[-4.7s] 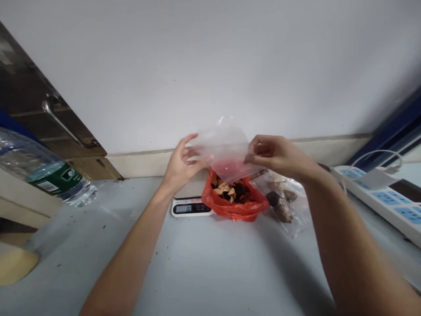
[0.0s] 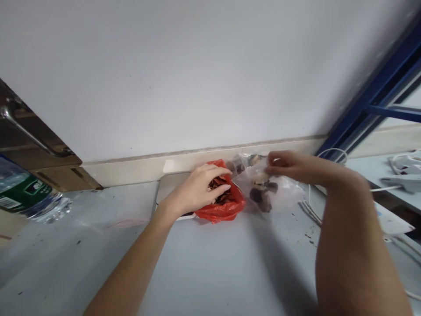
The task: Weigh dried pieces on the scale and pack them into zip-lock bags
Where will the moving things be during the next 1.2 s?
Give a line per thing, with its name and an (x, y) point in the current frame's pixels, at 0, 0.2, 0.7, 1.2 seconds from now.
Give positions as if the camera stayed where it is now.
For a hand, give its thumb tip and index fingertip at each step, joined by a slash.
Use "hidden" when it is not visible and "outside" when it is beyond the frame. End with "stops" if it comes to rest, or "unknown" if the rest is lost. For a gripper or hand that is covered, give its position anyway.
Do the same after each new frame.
clear zip-lock bag with large brown dried pieces: (267, 189) (284, 196) (192, 177) (181, 194)
left hand: (228, 185)/(232, 176) (237, 178)/(232, 159) (174, 155)/(171, 161) (185, 194)/(179, 193)
right hand: (259, 173)/(271, 173) (255, 164)/(263, 163) (209, 177)/(224, 184) (185, 189)/(200, 190)

